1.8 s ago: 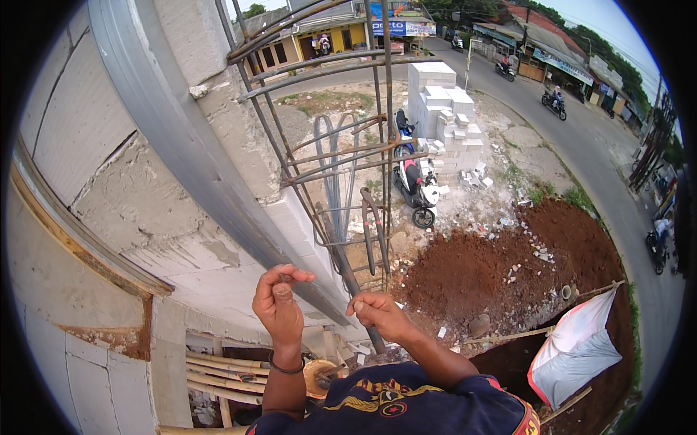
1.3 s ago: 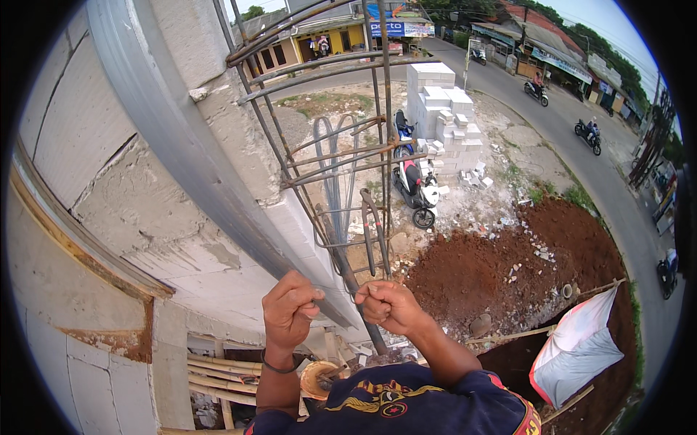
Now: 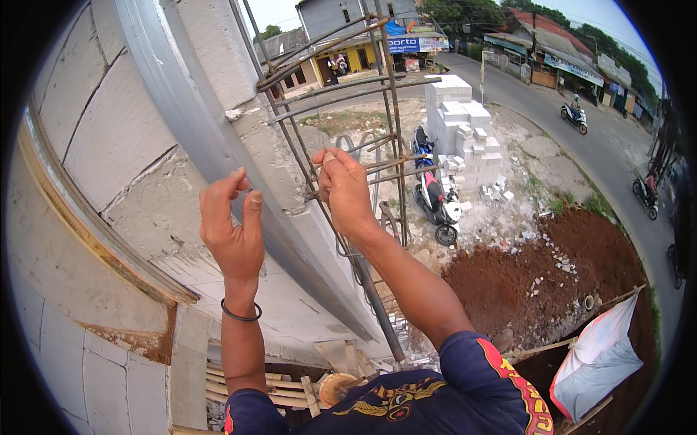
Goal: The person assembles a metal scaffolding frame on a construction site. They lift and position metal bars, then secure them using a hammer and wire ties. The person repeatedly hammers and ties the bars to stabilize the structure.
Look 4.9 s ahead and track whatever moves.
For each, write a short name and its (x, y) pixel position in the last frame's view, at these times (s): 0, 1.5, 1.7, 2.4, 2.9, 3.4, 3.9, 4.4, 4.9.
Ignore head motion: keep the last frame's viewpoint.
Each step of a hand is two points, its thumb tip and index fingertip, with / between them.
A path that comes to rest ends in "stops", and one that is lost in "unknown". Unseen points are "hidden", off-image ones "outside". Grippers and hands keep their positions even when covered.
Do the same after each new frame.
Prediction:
thin piece of tie wire: (310, 163) (313, 140) (321, 201) (303, 194) (310, 219) (296, 213) (325, 189) (301, 171) (302, 163)
left hand: (259, 189)/(244, 173) (264, 129)/(259, 111) (315, 191)/(309, 182) (272, 158)/(267, 144) (276, 163)/(263, 157) (261, 167)/(267, 164) (279, 163)/(251, 138) (265, 157)/(251, 138) (265, 139)/(254, 119)
right hand: (326, 158)/(314, 162) (337, 149)/(325, 147) (335, 216)/(325, 215) (339, 227)/(330, 227) (340, 239)/(332, 235) (335, 254)/(324, 247) (353, 197)/(342, 201) (327, 171)/(318, 174) (335, 172)/(322, 171)

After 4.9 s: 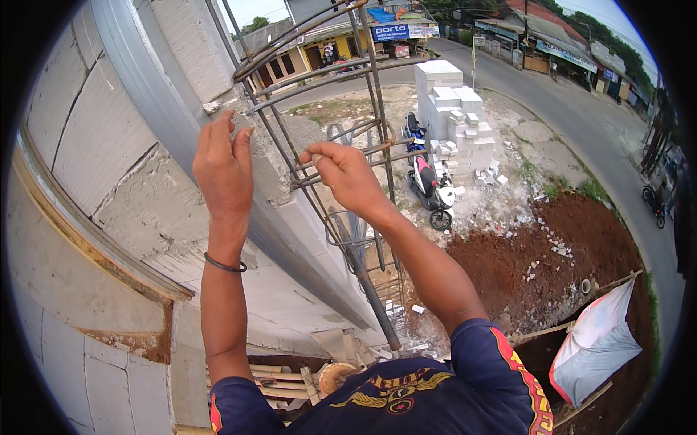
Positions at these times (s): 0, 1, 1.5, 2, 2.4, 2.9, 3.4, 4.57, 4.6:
steel pincers with black and red handles: (379, 248) (379, 248) (379, 248) (379, 248) (379, 248) (379, 248) (379, 248) (386, 230) (386, 229)
thin piece of tie wire: (285, 152) (282, 126) (285, 122) (265, 128) (268, 104) (257, 106) (243, 114) (262, 115) (262, 115)
left hand: (246, 130)/(233, 111) (240, 107)/(238, 89) (252, 117)/(255, 100) (260, 117)/(257, 97) (256, 115)/(257, 101) (245, 100)/(247, 92) (231, 110)/(237, 102) (315, 187)/(304, 158) (324, 199)/(310, 172)
right hand: (319, 160)/(306, 160) (323, 146)/(309, 144) (319, 134)/(307, 136) (280, 157)/(272, 155) (277, 115)/(282, 110) (277, 118)/(284, 114) (268, 114)/(280, 118) (391, 247)/(399, 247) (391, 246)/(397, 248)

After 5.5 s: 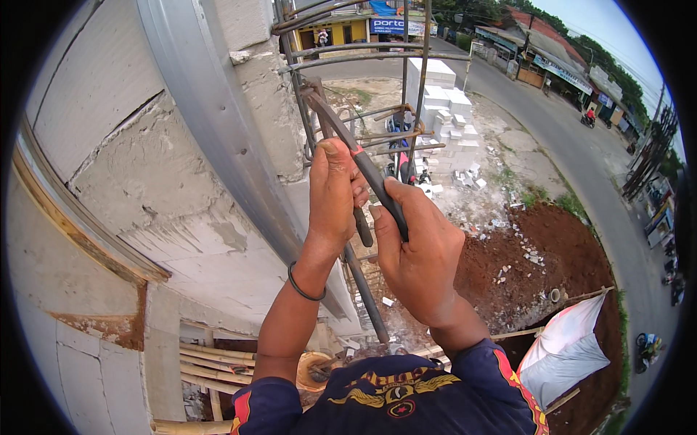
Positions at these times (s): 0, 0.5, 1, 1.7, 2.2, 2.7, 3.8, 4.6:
steel pincers with black and red handles: (353, 152) (335, 144) (343, 147) (331, 144) (358, 154) (343, 149) (333, 152) (341, 159)
left hand: (326, 137)/(348, 157) (315, 115)/(337, 136) (323, 119)/(315, 127) (299, 112)/(333, 111) (321, 92)/(330, 96) (318, 94)/(328, 110) (294, 103)/(327, 105) (305, 95)/(318, 113)
right hand: (384, 209)/(392, 188) (352, 193)/(361, 172) (356, 220)/(381, 164) (336, 213)/(343, 199) (383, 177)/(355, 196) (338, 205)/(363, 175) (347, 188)/(303, 223) (358, 188)/(315, 222)

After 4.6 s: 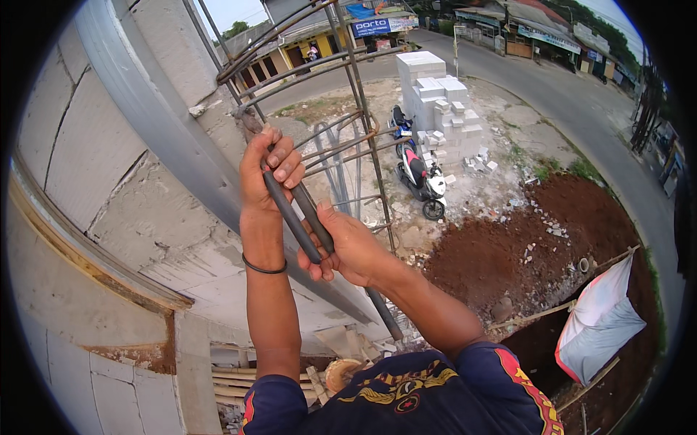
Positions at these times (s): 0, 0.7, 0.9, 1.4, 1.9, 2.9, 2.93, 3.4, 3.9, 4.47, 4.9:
steel pincers with black and red handles: (281, 178) (283, 181) (277, 172) (307, 207) (362, 270) (361, 232) (360, 228) (369, 210) (368, 208) (380, 241) (380, 241)
thin piece of tie wire: hidden hidden hidden hidden (332, 266) (292, 306) (298, 306) (320, 296) (335, 285) (357, 254) (327, 208)
left hand: (256, 128)/(272, 140) (270, 123)/(279, 141) (239, 128)/(276, 136) (288, 169)/(310, 177) (332, 269)/(341, 275) (282, 314)/(288, 310) (287, 313)/(293, 309) (316, 302)/(321, 299) (333, 292)/(337, 285) (339, 249)/(337, 249) (304, 203)/(311, 216)
right hand: (322, 198)/(293, 234) (323, 196)/(296, 219) (318, 191)/(290, 220) (317, 254)/(324, 243) (394, 302)/(387, 284) (386, 265)/(383, 246) (384, 261)/(382, 242) (378, 240)/(383, 230) (371, 247)/(379, 235) (379, 244)/(375, 254) (343, 221)/(339, 217)

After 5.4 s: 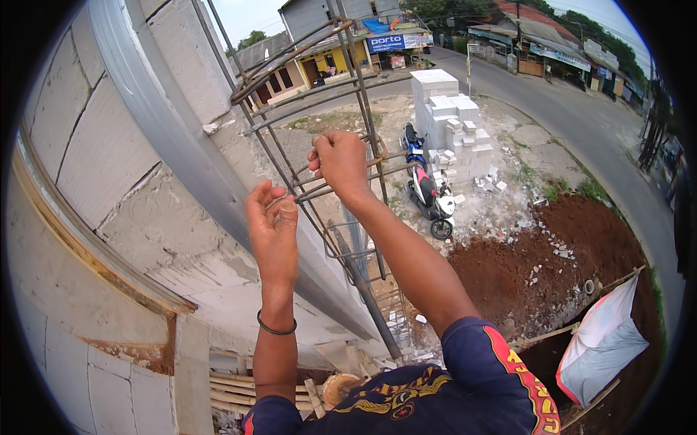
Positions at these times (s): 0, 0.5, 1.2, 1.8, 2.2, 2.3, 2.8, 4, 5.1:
steel pincers with black and red handles: (380, 261) (380, 261) (380, 261) (380, 261) (380, 261) (380, 261) (383, 235) (353, 192) (312, 174)
thin piece of tie wire: (302, 179) (279, 121) (283, 125) (285, 115) (292, 123) (279, 124) (275, 124) (280, 133) hidden
left hand: (290, 197)/(271, 181) (292, 223)/(283, 208) (303, 131)/(280, 124) (289, 112)/(292, 114) (289, 120)/(297, 116) (292, 122)/(289, 115) (301, 133)/(283, 121) (296, 142)/(289, 133) (311, 148)/(288, 146)
right hand: (316, 138)/(312, 151) (284, 109)/(279, 113) (284, 121)/(281, 123) (286, 122)/(289, 130) (305, 124)/(304, 127) (321, 158)/(320, 148) (379, 257)/(403, 246) (365, 229)/(367, 218) (318, 188)/(321, 189)

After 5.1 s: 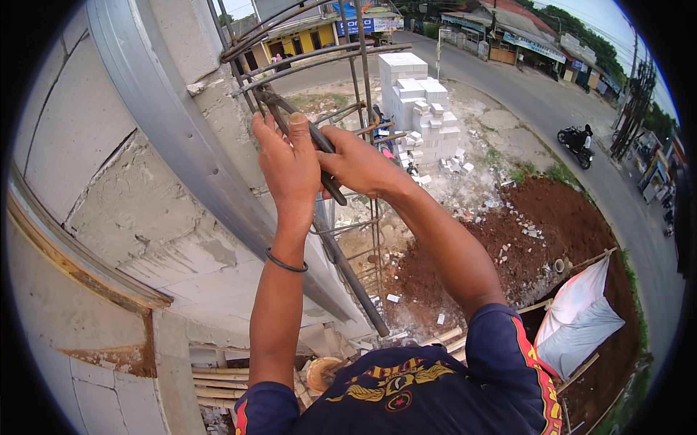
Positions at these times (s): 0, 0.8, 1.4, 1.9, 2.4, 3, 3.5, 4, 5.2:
steel pincers with black and red handles: (310, 136) (305, 136) (307, 137) (308, 137) (304, 137) (297, 131) (298, 130) (306, 144) (302, 137)
left hand: (303, 113)/(274, 113) (289, 101)/(306, 107) (286, 101)/(299, 114) (284, 96)/(302, 105) (288, 98)/(303, 106) (280, 101)/(301, 110) (282, 106)/(300, 116) (296, 100)/(299, 121) (278, 110)/(294, 104)
right hand: (308, 156)/(310, 159) (350, 149)/(330, 165) (327, 172)/(343, 150) (339, 167)/(343, 153) (337, 160)/(332, 159) (344, 155)/(324, 165) (340, 160)/(325, 166) (326, 168)/(325, 166) (311, 180)/(308, 145)

